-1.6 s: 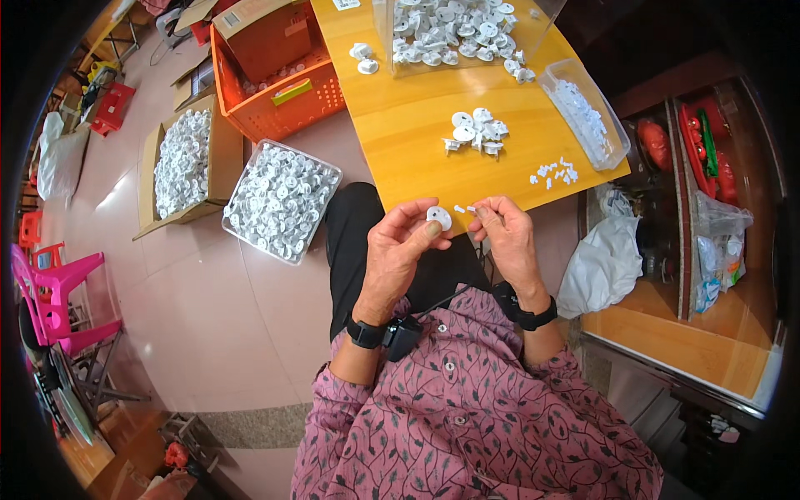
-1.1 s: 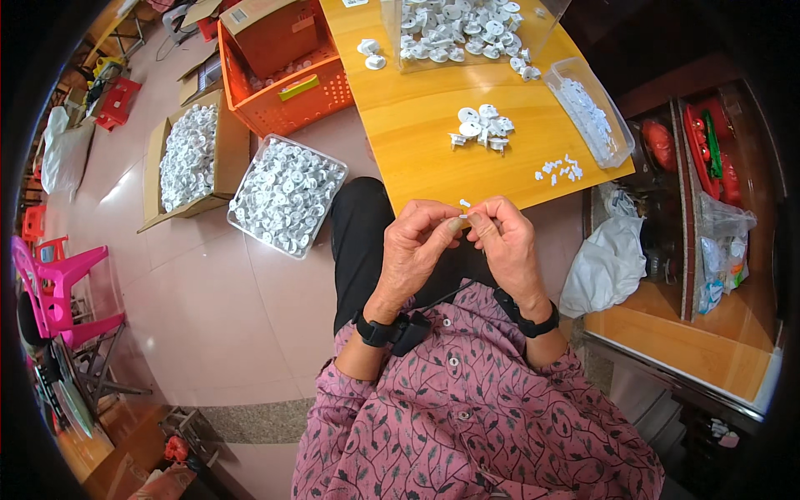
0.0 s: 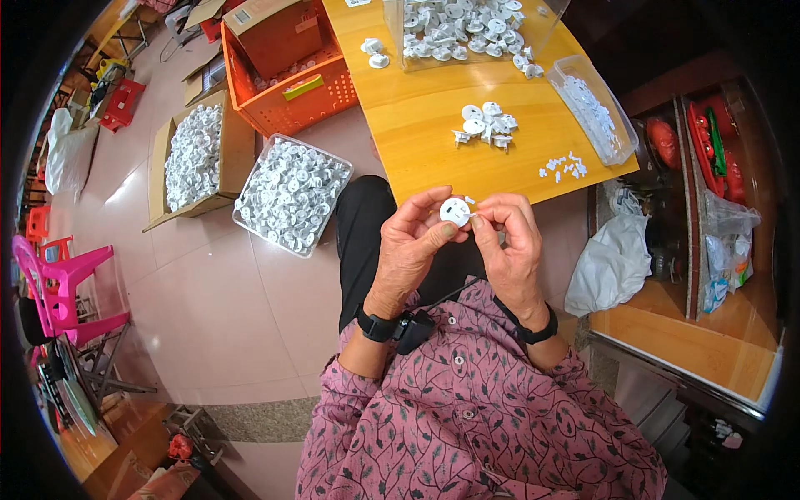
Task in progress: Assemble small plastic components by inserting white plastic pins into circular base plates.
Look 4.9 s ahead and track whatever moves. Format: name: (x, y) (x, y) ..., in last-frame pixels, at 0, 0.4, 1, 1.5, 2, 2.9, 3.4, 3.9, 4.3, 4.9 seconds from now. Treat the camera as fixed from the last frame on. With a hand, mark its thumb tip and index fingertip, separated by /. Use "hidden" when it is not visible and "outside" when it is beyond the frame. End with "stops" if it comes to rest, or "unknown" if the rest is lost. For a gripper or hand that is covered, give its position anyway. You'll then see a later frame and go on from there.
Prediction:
white circular base plate: (455, 211) (455, 214) (455, 217) (451, 217) (446, 220) (370, 212) hidden hidden hidden hidden
small white plastic pin: (470, 200) (470, 200) (470, 200) (470, 200) (470, 200) (470, 200) (470, 200) (470, 200) (481, 205) (497, 213)
left hand: (450, 223)/(449, 191) (458, 233)/(450, 196) (459, 238)/(451, 205) (456, 238)/(447, 203) (453, 238)/(443, 205) (374, 219)/(367, 200) (272, 201)/(275, 204) (300, 206)/(298, 206) (406, 185)/(404, 179) (465, 145)/(462, 124)
right hand: (478, 219)/(483, 216) (472, 222)/(479, 218) (468, 225)/(476, 221) (467, 225)/(473, 219) (462, 225)/(469, 221) (434, 226)/(438, 223) (469, 239)/(473, 237) (493, 224)/(497, 220) (468, 228)/(473, 201) (478, 234)/(479, 223)

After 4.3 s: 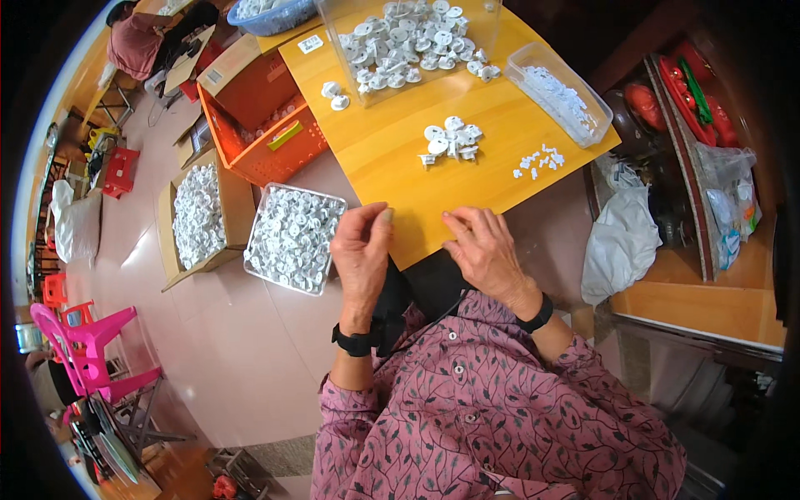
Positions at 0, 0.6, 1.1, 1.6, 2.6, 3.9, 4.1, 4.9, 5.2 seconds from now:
white circular base plate: (428, 160) (430, 157) (444, 179) (460, 204) (463, 227) (458, 234) (457, 235) (450, 234) (447, 235)
small white plastic pin: (455, 221) (474, 225) (489, 229) (504, 223) (497, 233) hidden hidden hidden hidden
left hand: (385, 216)/(382, 210) (434, 165)/(427, 146) (432, 179)/(431, 180) (440, 206)/(447, 195) (470, 243)/(459, 209) (452, 243)/(451, 215) (458, 249)/(453, 216) stops
right hand: (453, 244)/(451, 217) (464, 247)/(462, 237) (488, 234)/(486, 227) (503, 226)/(493, 223) (503, 231)/(498, 224) (475, 231)/(473, 226) (472, 234)/(471, 229) (465, 233)/(465, 229) (464, 235)/(465, 232)

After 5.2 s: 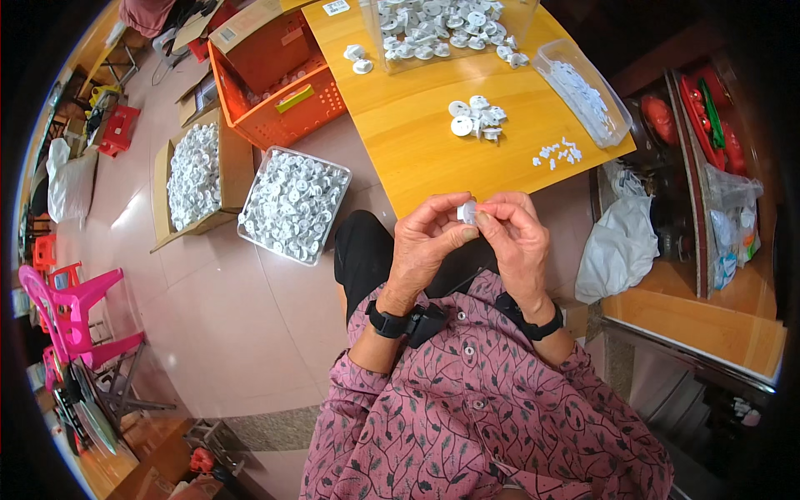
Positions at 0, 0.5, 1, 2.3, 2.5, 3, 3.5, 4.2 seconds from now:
white circular base plate: (466, 212) (460, 219) (457, 217) (428, 212) (378, 201) hidden hidden hidden
left hand: (473, 231)/(466, 195) (471, 237)/(465, 202) (462, 234)/(457, 200) (428, 224)/(426, 199) (372, 206)/(373, 190) (282, 206)/(284, 206) (298, 221)/(299, 220) (431, 193)/(427, 179)
right hand: (481, 215)/(483, 212) (476, 222)/(480, 216) (474, 218)/(478, 214) (454, 217)/(459, 218) (461, 221)/(466, 222) (481, 242)/(485, 241) (490, 239)/(494, 238) (574, 176)/(575, 153)

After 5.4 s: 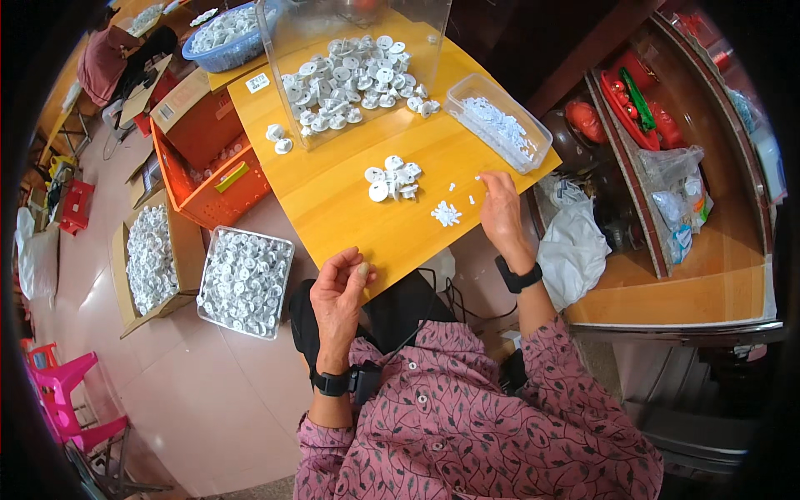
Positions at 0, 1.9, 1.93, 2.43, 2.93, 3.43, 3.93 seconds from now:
white circular base plate: (379, 191) (379, 191) (379, 191) (382, 203) (361, 260) (379, 268) (380, 268)
bunch of small white pins: (446, 214) (426, 220) (441, 215) stops
right hand: (488, 196)/(479, 176) (454, 220)/(444, 208) (448, 219)/(438, 206) (390, 210)/(387, 203) (376, 275)/(376, 271) (465, 235)/(458, 222) (459, 242)/(450, 223)

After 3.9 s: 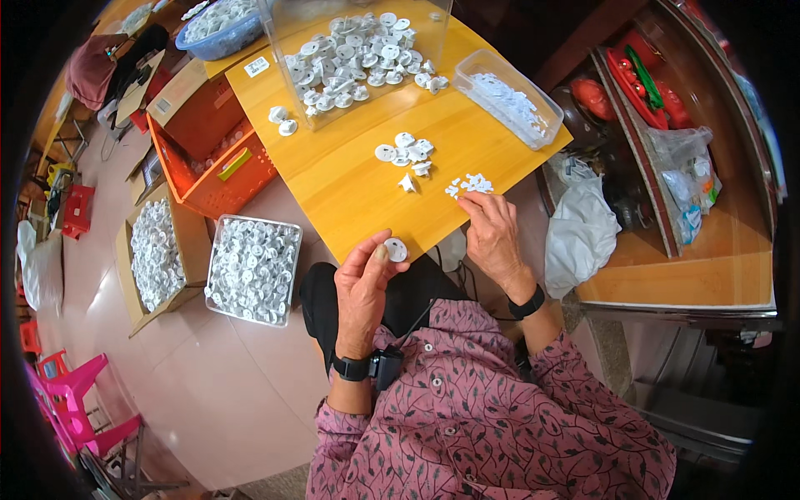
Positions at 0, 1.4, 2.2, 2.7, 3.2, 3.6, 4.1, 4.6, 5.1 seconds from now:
white circular base plate: (395, 250) (396, 252) (395, 252) (410, 254) (413, 258) (412, 260) (401, 254) stops
small white plastic pin: hidden (445, 216) (449, 201) (438, 212) (426, 224) (415, 234) (416, 241) hidden hidden
left hand: (379, 250)/(387, 233) (379, 252)/(389, 235) (378, 251)/(389, 234) (406, 252)/(410, 235) (410, 256)/(416, 240) (403, 257)/(411, 241) (385, 257)/(396, 234) (394, 267)/(389, 232) (404, 272)/(392, 238)
right hand: (474, 221)/(465, 202) (453, 217)/(457, 214) (454, 209)/(460, 210) (440, 220)/(441, 217) (425, 239)/(428, 235) (421, 239)/(425, 236) (423, 244)/(428, 243) (417, 256)/(424, 253) (417, 258)/(424, 255)

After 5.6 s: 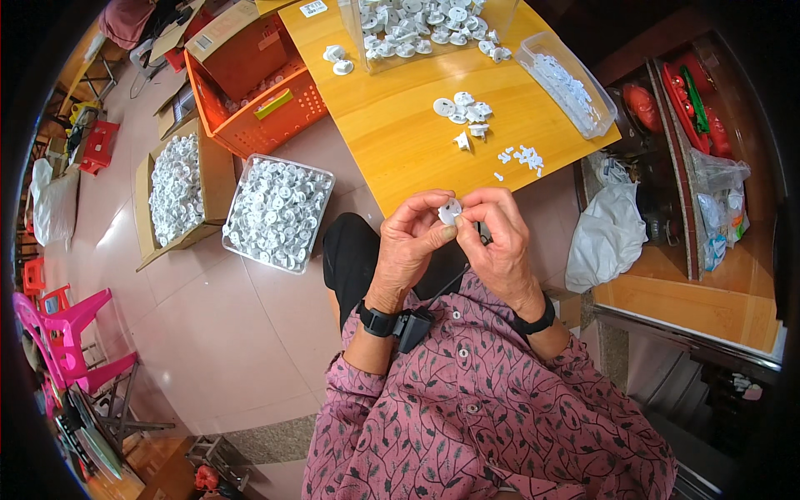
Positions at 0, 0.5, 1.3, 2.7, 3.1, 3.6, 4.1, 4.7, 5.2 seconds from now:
white circular base plate: (462, 141) (462, 141) (462, 141) (462, 141) (462, 141) (464, 141) (467, 165) (471, 195) (471, 201)
small white plastic pin: (499, 176) (499, 176) (499, 176) (499, 176) (499, 176) (500, 178) (496, 188) (491, 202) (487, 207)
left hand: (453, 233)/(444, 197) (456, 234)/(446, 198) (455, 238)/(445, 200) (275, 249)/(278, 250) (297, 205)/(294, 198) (457, 163)/(453, 138) (465, 169)/(471, 154) (467, 209)/(462, 181) (467, 216)/(461, 183)
right hand: (465, 220)/(472, 218) (468, 220)/(476, 216) (465, 220)/(470, 219) (481, 223)/(484, 220) (508, 204)/(510, 197) (506, 202)/(502, 182) (512, 198)/(511, 190) (490, 206)/(488, 203) (485, 214)/(488, 208)

